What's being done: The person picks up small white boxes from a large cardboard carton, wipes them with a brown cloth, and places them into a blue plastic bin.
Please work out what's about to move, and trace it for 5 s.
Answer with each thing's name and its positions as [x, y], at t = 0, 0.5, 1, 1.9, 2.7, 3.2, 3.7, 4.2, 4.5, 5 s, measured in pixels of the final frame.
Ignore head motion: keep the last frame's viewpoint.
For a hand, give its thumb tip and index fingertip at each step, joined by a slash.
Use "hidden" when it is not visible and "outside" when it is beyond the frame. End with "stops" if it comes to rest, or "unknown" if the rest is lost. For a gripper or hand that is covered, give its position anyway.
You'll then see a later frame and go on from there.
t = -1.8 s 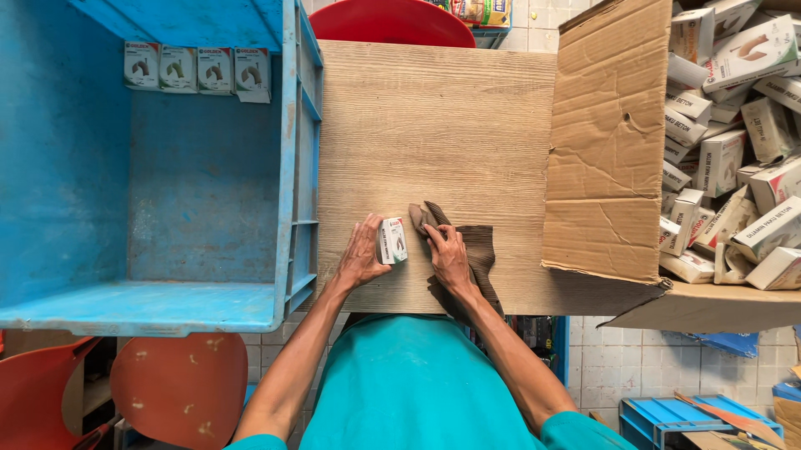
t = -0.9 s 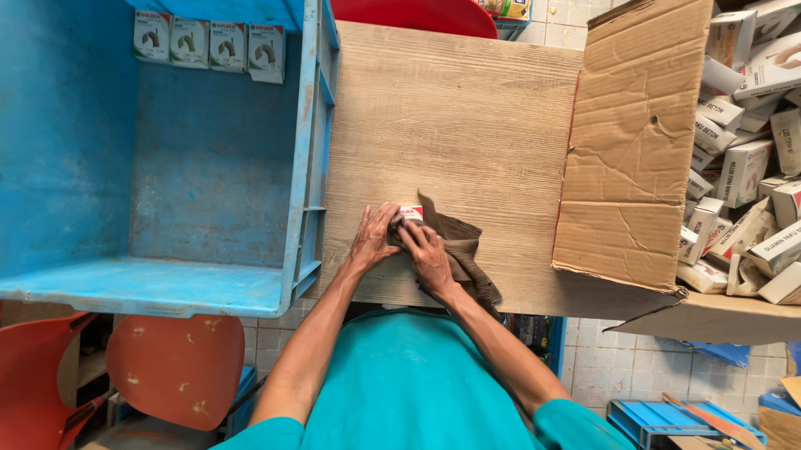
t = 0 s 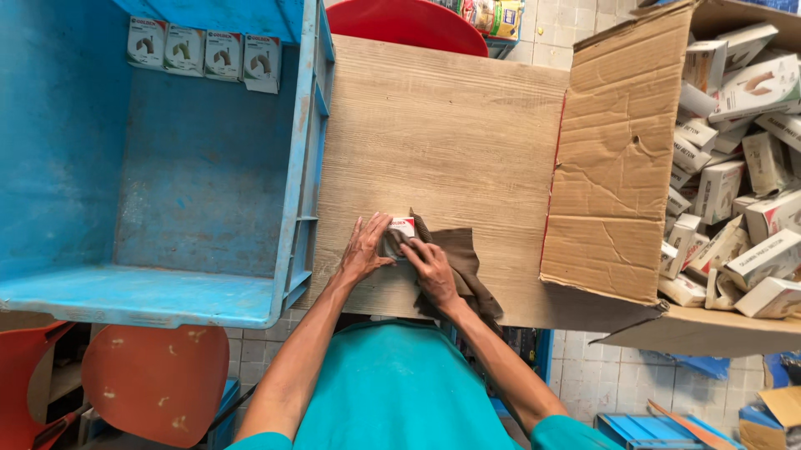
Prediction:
brown cloth: [458, 260] [470, 269] [472, 269] [464, 260] [470, 267] stops
small white box with red corner: [400, 234] [401, 238] [402, 238] [402, 240] [413, 243] [334, 175] [243, 84] [299, 74] [296, 70] [284, 54]
left hand: [396, 267]/[393, 217] [397, 265]/[394, 217] [398, 264]/[395, 216] [398, 266]/[396, 216] [407, 269]/[409, 219] [336, 217]/[314, 146] [242, 118]/[228, 50] [280, 89]/[283, 62] [229, 77]/[216, 47] [231, 76]/[228, 47]
right hand: [412, 259]/[402, 246] [431, 239]/[431, 225] [429, 244]/[423, 237] [418, 250]/[418, 234] [416, 248]/[426, 223] [351, 206]/[361, 151] [252, 127]/[265, 70] [297, 99]/[306, 76] [294, 97]/[301, 61] [249, 79]/[251, 44]

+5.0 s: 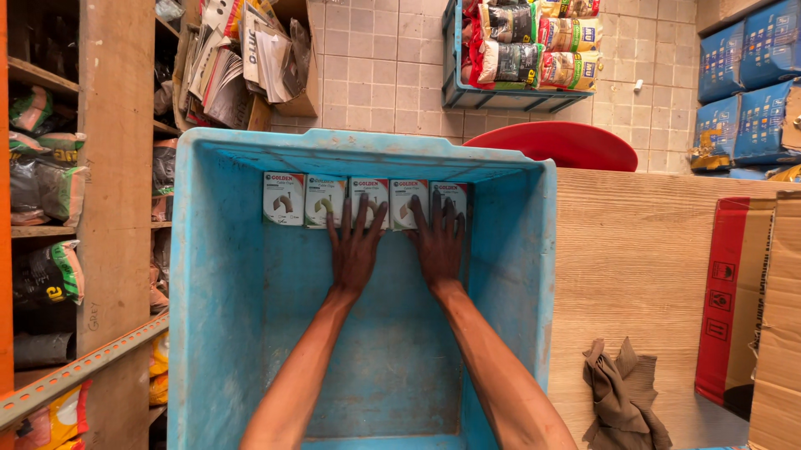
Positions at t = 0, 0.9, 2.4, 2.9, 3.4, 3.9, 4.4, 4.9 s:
small white box with red corner: [449, 205] [446, 205] hidden hidden hidden hidden hidden [479, 226]
small white box with green and orange corners: outside outside outside outside outside outside outside [592, 378]
left hand: [385, 229]/[388, 204] [357, 230]/[328, 196] outside outside outside outside outside [592, 418]/[607, 361]
right hand: [403, 228]/[414, 198] [389, 230]/[399, 199] outside outside outside outside outside [608, 421]/[619, 377]

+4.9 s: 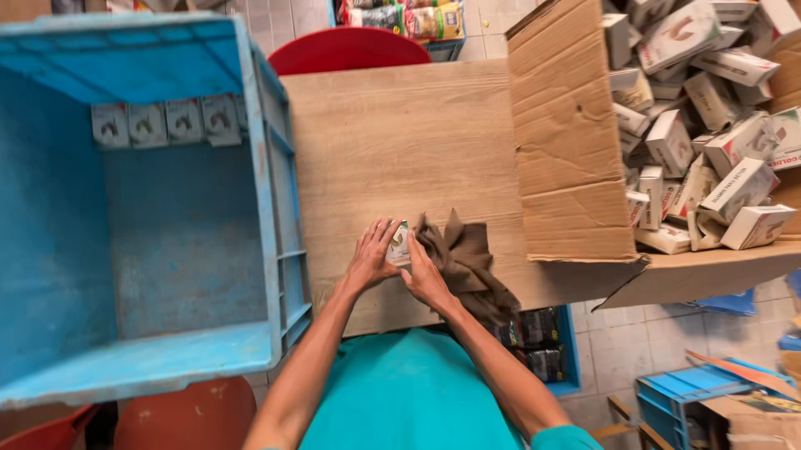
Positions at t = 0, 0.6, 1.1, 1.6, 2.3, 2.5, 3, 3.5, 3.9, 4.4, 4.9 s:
brown cloth: [466, 265] [453, 255] [436, 260] [442, 263] [474, 267] [464, 271] [464, 270] [456, 265] [455, 265] [484, 270] [459, 267]
small white box with green and orange corners: [398, 244] [385, 244] [380, 248] [380, 238] [399, 247] [397, 241] [397, 246] [401, 246] [403, 245] [414, 249] [391, 252]
left hand: [400, 278]/[400, 222] [388, 272]/[374, 223] [389, 271]/[360, 216] [382, 271]/[361, 216] [390, 254]/[396, 231] [405, 264]/[383, 224] [401, 269]/[380, 224] [391, 269]/[401, 231] [388, 268]/[400, 226] [408, 280]/[417, 226] [387, 280]/[372, 232]
right hand: [402, 271]/[406, 230] [443, 236]/[445, 218] [393, 251]/[385, 228] [391, 266]/[384, 259] [445, 257]/[434, 235] [422, 263]/[411, 239] [432, 256]/[417, 247] [405, 255]/[407, 248] [406, 258]/[401, 249] [439, 251]/[439, 238] [410, 265]/[401, 245]

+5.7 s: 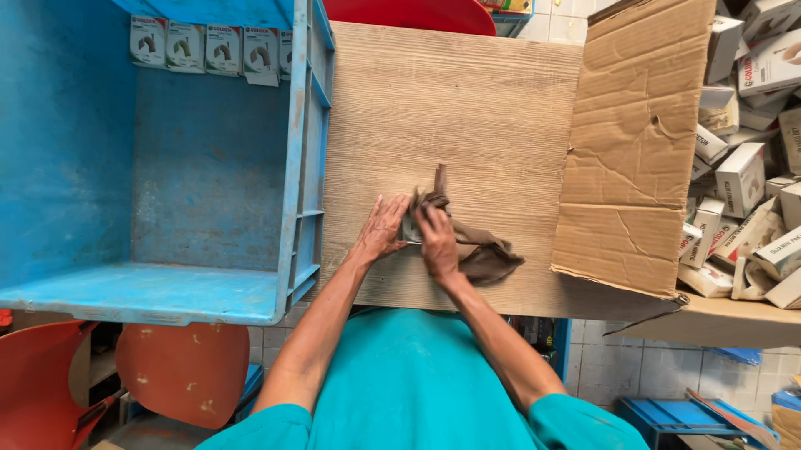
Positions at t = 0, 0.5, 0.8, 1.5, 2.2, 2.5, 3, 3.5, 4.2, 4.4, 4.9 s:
brown cloth: [471, 246] [473, 247] [473, 244] [472, 237] [493, 255] [482, 255] stops
small white box with green and orange corners: [412, 225] [417, 213] [416, 212] [418, 224] [418, 230] [421, 240] [307, 172] [165, 92] [135, 73] [133, 69] [150, 81]
left hand: [405, 246]/[410, 197] [401, 246]/[411, 195] [399, 244]/[410, 195] [406, 248]/[413, 199] [405, 255]/[409, 204] [413, 274]/[408, 218] [307, 217]/[259, 136] [150, 127]/[119, 46] [137, 104]/[123, 75] [140, 102]/[126, 75] [203, 84]/[186, 33]
right hand: [425, 226]/[417, 216] [429, 241]/[425, 239] [429, 242]/[423, 239] [427, 209]/[422, 190] [445, 241]/[455, 230] [419, 254]/[434, 218] [302, 218]/[328, 142] [178, 127]/[164, 69] [140, 99]/[127, 71] [137, 98]/[118, 68] [197, 78]/[185, 24]

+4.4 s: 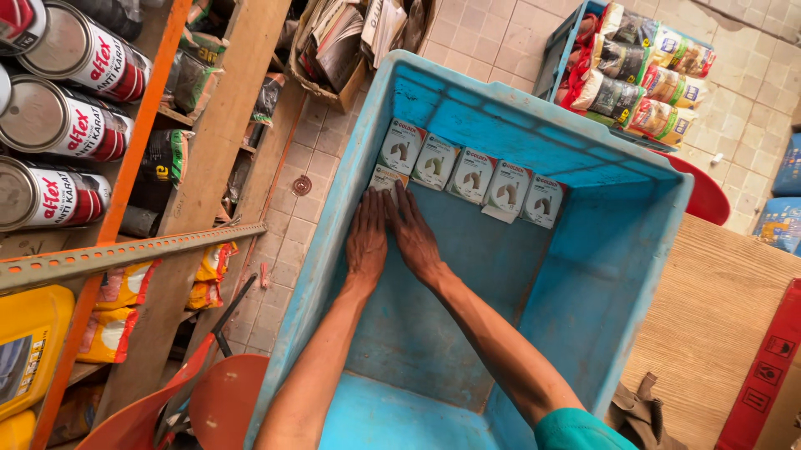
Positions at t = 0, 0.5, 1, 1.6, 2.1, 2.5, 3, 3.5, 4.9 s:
brown cloth: [638, 416] [638, 416] [638, 416] [638, 416] [638, 416] [638, 416] [638, 416] [638, 416] outside
small white box with green and orange corners: [387, 189] [396, 206] stops
small white box with red corner: outside outside outside outside outside outside [681, 442] [593, 417] [591, 415]
left hand: [380, 221]/[380, 195] [548, 305]/[583, 280] outside outside outside outside [641, 427]/[691, 412] [562, 421]/[603, 394] [566, 435]/[591, 390]
right hand: [386, 222]/[384, 194] [583, 331]/[617, 298] outside outside outside outside outside/[708, 444] [576, 434]/[611, 416] [608, 428]/[610, 419]

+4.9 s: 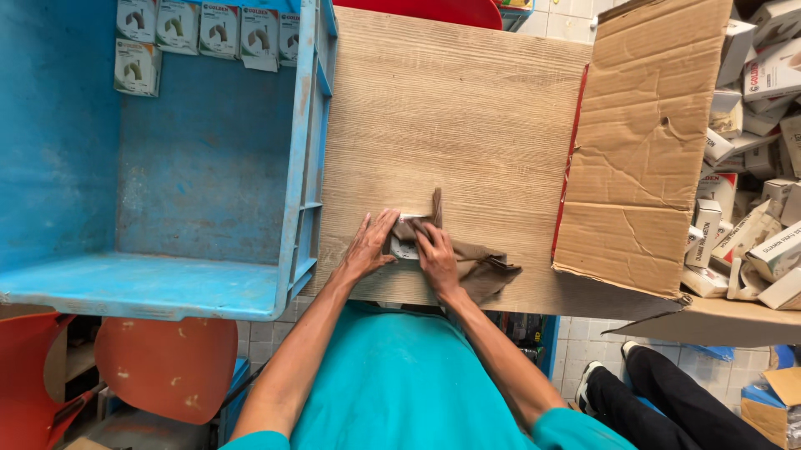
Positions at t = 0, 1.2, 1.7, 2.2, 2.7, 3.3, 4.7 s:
left hand: [393, 263]/[400, 212] [395, 263]/[398, 213] [392, 259]/[397, 213] [410, 265]/[430, 215] [409, 267]/[409, 220] [403, 268]/[400, 215] [394, 258]/[400, 209]
right hand: [416, 239]/[415, 229] [422, 232]/[428, 219] [399, 250]/[388, 244] [449, 237]/[448, 220] [428, 242]/[425, 225] [406, 251]/[393, 241] [414, 227]/[407, 216]

